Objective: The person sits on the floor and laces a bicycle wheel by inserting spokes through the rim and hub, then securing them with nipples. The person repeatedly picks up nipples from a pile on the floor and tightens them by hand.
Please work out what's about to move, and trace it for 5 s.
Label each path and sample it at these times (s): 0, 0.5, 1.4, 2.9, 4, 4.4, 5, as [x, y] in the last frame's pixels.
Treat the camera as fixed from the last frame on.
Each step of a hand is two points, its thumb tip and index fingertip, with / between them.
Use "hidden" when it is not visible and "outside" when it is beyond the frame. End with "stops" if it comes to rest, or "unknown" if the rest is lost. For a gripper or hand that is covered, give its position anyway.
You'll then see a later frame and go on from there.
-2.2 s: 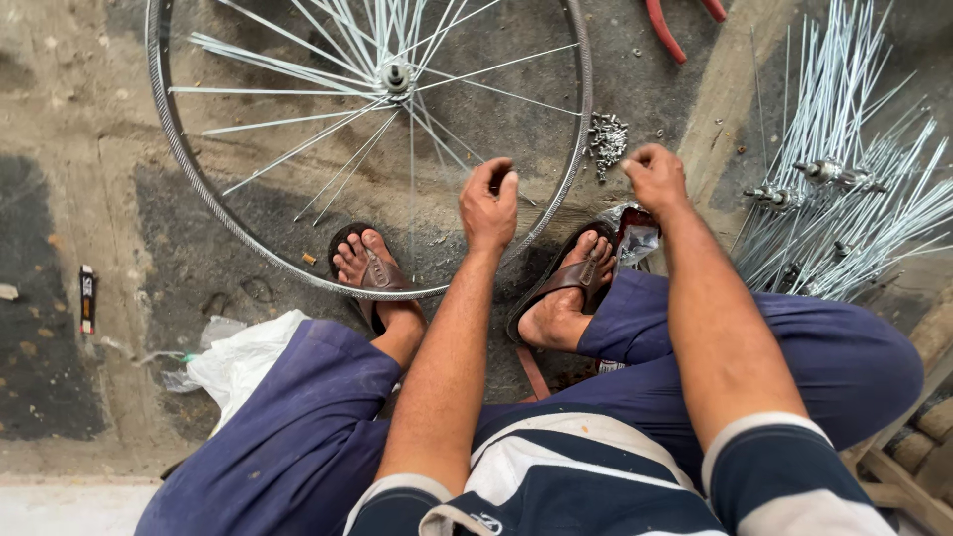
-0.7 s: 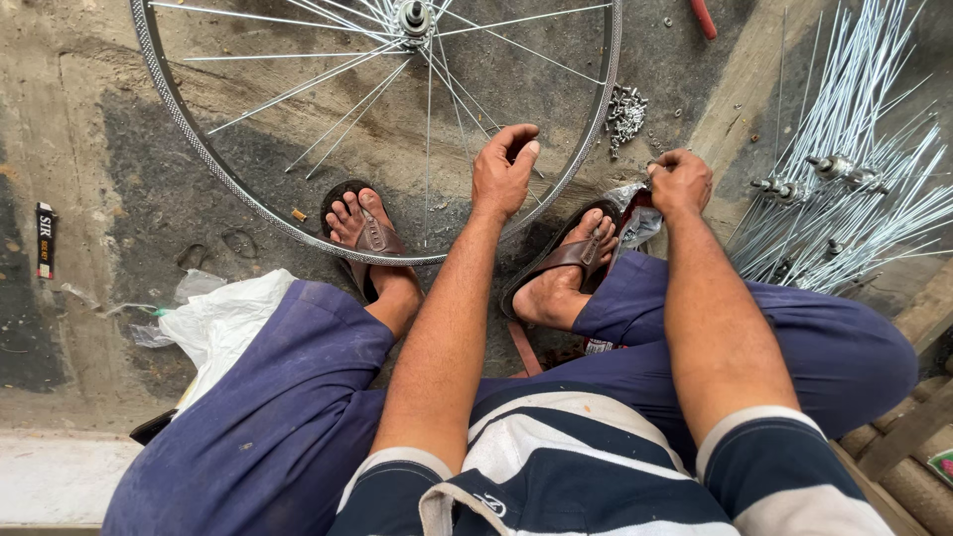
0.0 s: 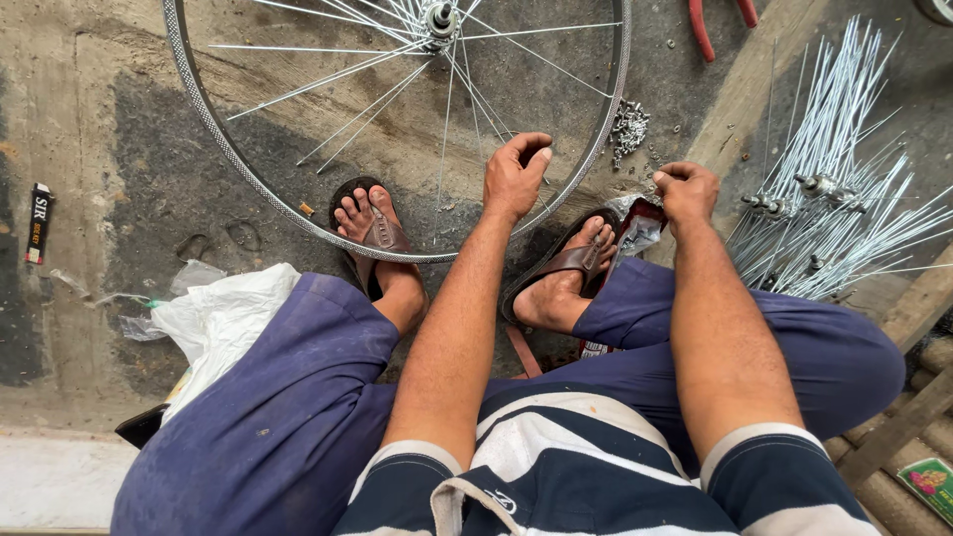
bicycle wheel with hub and spokes: [432, 24] [432, 24] [432, 24] [408, 31] [412, 39] [407, 32] [402, 23]
small silver spoke nipple: hidden hidden [565, 156] [600, 170] hidden hidden hidden
left hand: [547, 151]/[547, 140] [550, 154]/[550, 141] [559, 156]/[563, 143] [576, 138]/[576, 146] [582, 150]/[574, 150] [578, 147]/[575, 158] [573, 158]/[563, 166]
right hand: [658, 175]/[661, 170] [655, 174]/[660, 166] [574, 163]/[568, 150] [607, 169]/[612, 157] [597, 167]/[599, 153] [587, 171]/[590, 151] [579, 181]/[580, 164]

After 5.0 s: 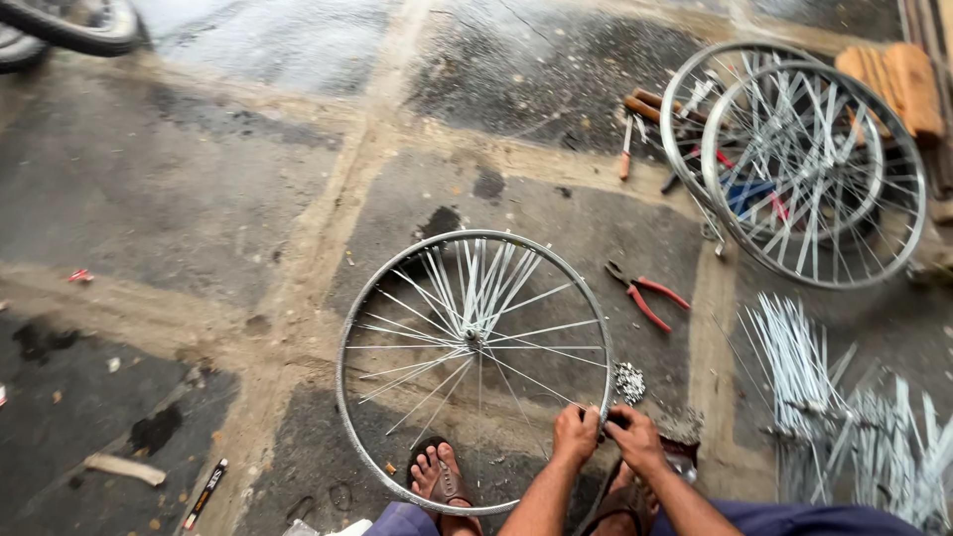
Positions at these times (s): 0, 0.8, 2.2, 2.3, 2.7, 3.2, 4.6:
right hand: [603, 420]/[600, 409] [649, 403]/[658, 388] [650, 400]/[650, 395] [642, 403]/[642, 398] [632, 389]/[627, 389] [628, 387]/[628, 388] [620, 392]/[621, 385]

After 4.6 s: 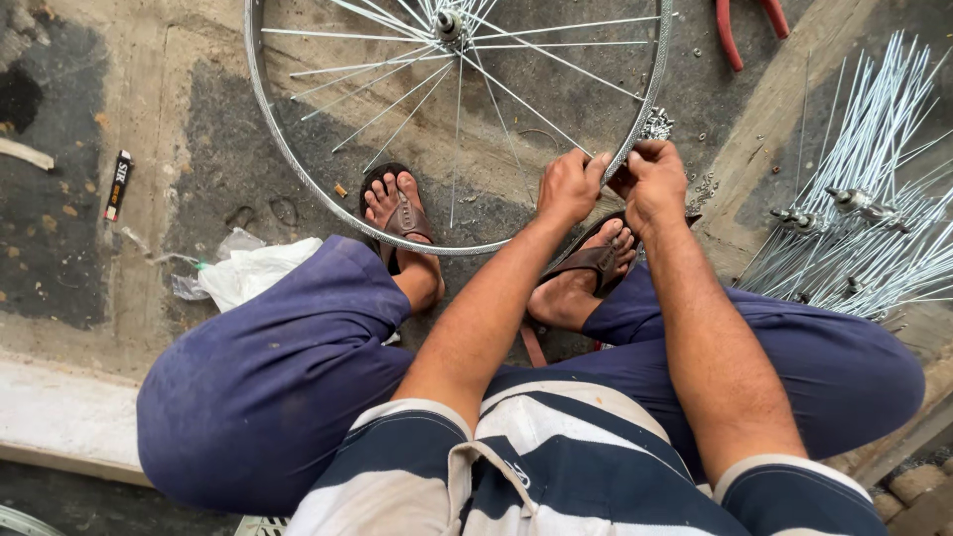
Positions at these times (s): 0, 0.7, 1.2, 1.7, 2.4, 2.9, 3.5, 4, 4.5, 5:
bicycle wheel with hub and spokes: [451, 28] [478, 43] [487, 44] [490, 48] [470, 25] [469, 18] [471, 11] [465, 9] [434, 32] [438, 18]
left hand: [609, 152]/[591, 167] [610, 157]/[611, 163] [628, 138]/[624, 144] [629, 133]/[625, 141] [604, 129]/[596, 126] [606, 136]/[596, 130] [601, 136]/[589, 134] [605, 131]/[581, 135] [572, 166]/[586, 140] [588, 175]/[592, 147]
right hand: [634, 152]/[639, 143] [681, 124]/[691, 116] [629, 169]/[649, 155] [626, 171]/[645, 162] [637, 167]/[643, 147] [623, 166]/[619, 144] [620, 174]/[613, 156] [615, 169]/[612, 152] [591, 169]/[598, 161] [595, 170]/[598, 160]

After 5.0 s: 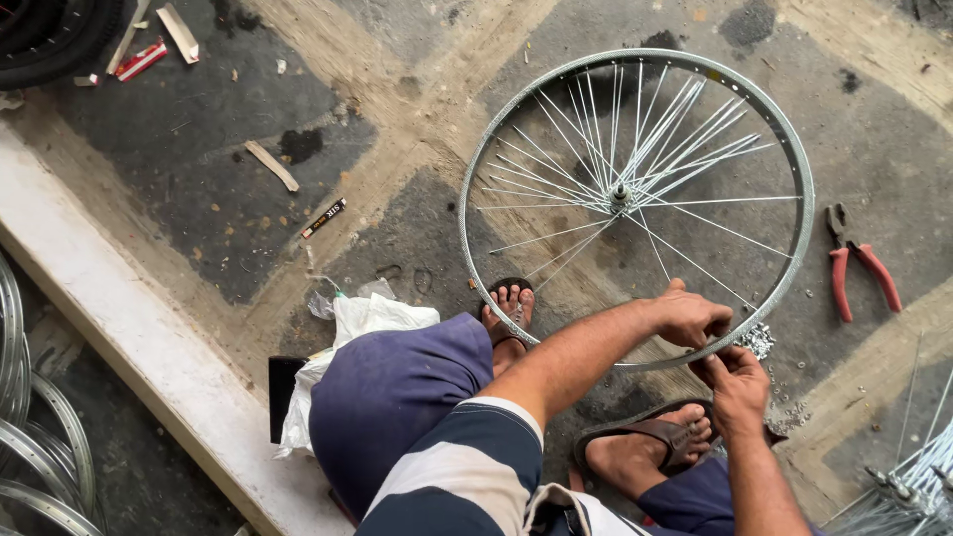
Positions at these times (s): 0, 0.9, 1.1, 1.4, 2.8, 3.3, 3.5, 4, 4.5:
bicycle wheel with hub and spokes: [624, 198] [631, 192] [632, 190] [632, 187] [635, 186] [643, 187] [633, 187] [640, 181] [578, 197]
left hand: [708, 354]/[717, 333] [716, 353]/[725, 329] [715, 347]/[726, 329] [712, 338]/[726, 323] [721, 333]/[734, 326] [647, 210]/[640, 200] [603, 211]/[591, 207] [579, 212]/[578, 208] [594, 283]/[596, 284]
right hand: [711, 355]/[715, 349] [711, 352]/[716, 346] [711, 354]/[716, 345] [711, 350]/[719, 341] [715, 348]/[733, 338] [709, 339]/[750, 322] [703, 336]/[748, 317] [693, 336]/[742, 318] [660, 324]/[697, 306]

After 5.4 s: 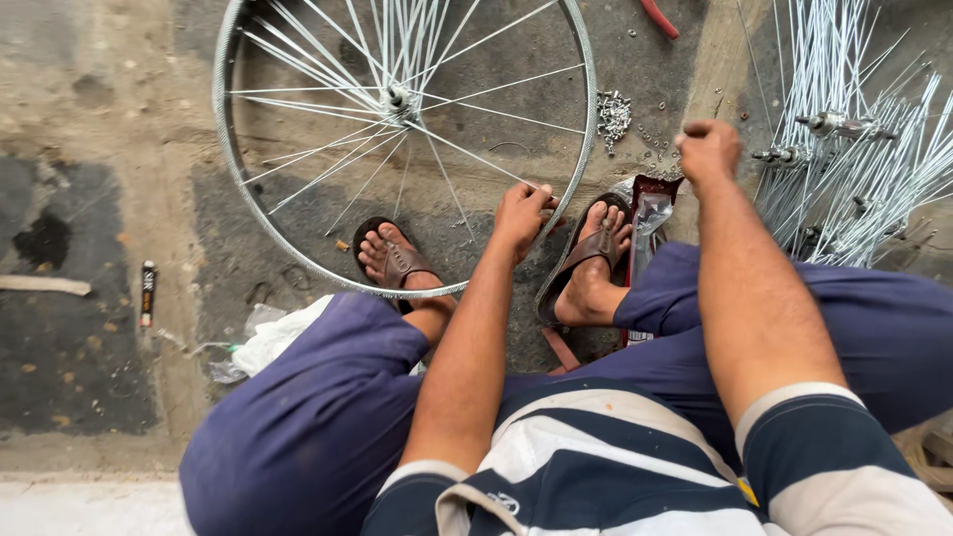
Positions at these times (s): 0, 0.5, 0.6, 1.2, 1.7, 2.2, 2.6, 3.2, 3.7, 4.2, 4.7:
bicycle wheel with hub and spokes: [401, 103] [395, 103] [395, 104] [393, 108] [394, 106] [395, 110] [420, 105] [440, 113] [433, 121] [425, 121] [394, 110]
small silver spoke nipple: hidden hidden hidden hidden hidden hidden [626, 163] [601, 188] [597, 177] hidden hidden
left hand: [547, 186]/[550, 193] [553, 177]/[555, 183] [552, 177]/[554, 182] [551, 174]/[555, 178] [552, 177]/[556, 181] [556, 175]/[558, 178] [576, 178]/[577, 181] [591, 150]/[587, 160] [590, 149]/[591, 159] [587, 149]/[588, 163] [561, 182]/[547, 172]
right hand: [678, 139]/[684, 128] [663, 145]/[665, 136] [670, 143]/[668, 136] [615, 141]/[606, 137] [582, 152]/[587, 156] [628, 126]/[628, 124] [638, 158]/[638, 151] [608, 187]/[608, 172] [597, 183]/[612, 163] [599, 177]/[615, 161] [598, 171]/[600, 159]

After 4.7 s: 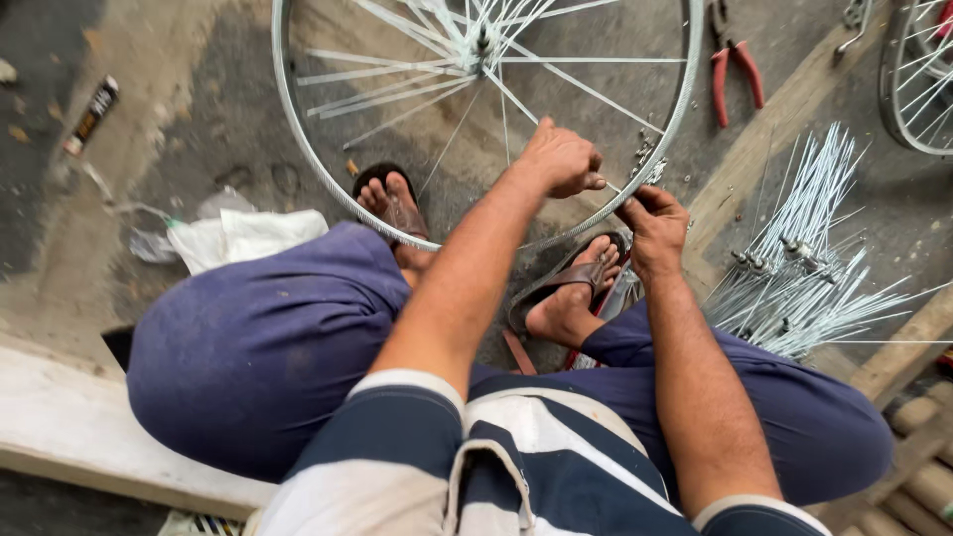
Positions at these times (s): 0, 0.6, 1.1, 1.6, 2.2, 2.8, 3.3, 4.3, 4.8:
bicycle wheel with hub and spokes: [482, 46] [461, 57] [465, 72] [462, 69] [465, 68] [458, 43] [451, 52] [442, 51] [440, 58]
left hand: [604, 189]/[591, 175] [609, 191]/[613, 178] [606, 182]/[605, 179] [607, 177]/[602, 177] [608, 175]/[603, 177] [599, 169]/[606, 147] [607, 171]/[604, 169] outside outside
right hand: [627, 197]/[632, 187] [622, 196]/[625, 186] [616, 192]/[621, 184] [612, 190]/[615, 179] [613, 192]/[619, 178] [616, 179]/[622, 158] [615, 182]/[616, 164] [604, 180]/[618, 177] [597, 187]/[615, 182]

